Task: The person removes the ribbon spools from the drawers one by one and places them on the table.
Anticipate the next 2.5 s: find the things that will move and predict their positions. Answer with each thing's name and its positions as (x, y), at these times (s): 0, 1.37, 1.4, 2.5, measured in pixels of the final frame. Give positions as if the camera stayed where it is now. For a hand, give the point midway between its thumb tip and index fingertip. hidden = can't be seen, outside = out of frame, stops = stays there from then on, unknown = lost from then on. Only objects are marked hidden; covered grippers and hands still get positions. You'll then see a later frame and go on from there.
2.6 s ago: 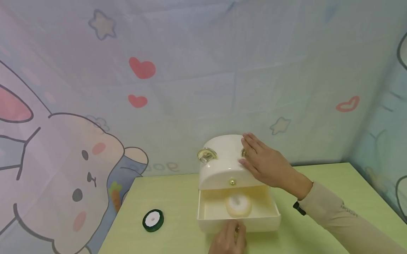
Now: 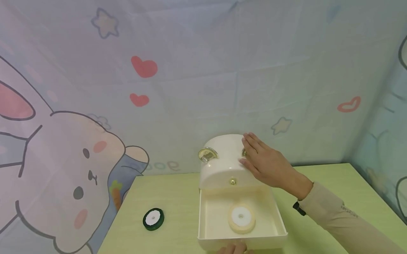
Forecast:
left hand: outside (242, 219) (241, 218) unknown

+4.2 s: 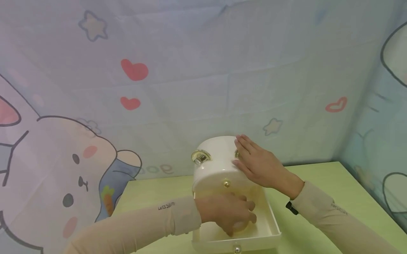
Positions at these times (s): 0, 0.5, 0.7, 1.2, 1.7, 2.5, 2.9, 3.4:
cream ribbon spool: (237, 222) (237, 222) (237, 222) (237, 221) (237, 221) (240, 218) (238, 212) hidden
left hand: (238, 224) (235, 223) (234, 222) (234, 221) (234, 222) (238, 216) (239, 209) unknown

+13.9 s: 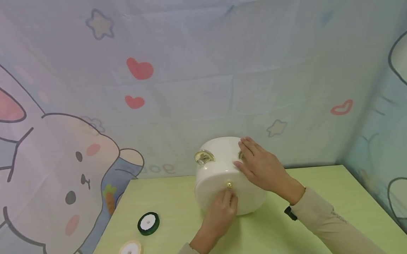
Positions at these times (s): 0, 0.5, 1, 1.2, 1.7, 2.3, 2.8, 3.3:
left hand: (229, 193) (230, 196) (234, 208) (232, 210) (231, 212) (232, 206) stops

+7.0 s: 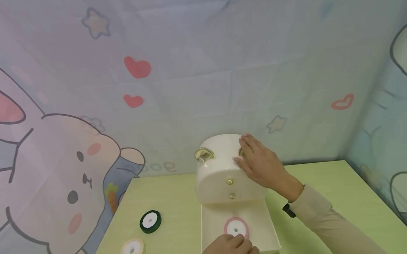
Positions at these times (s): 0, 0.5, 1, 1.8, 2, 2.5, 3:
left hand: (247, 243) (233, 221) (236, 226) (237, 228) (236, 229) (237, 233) (237, 234)

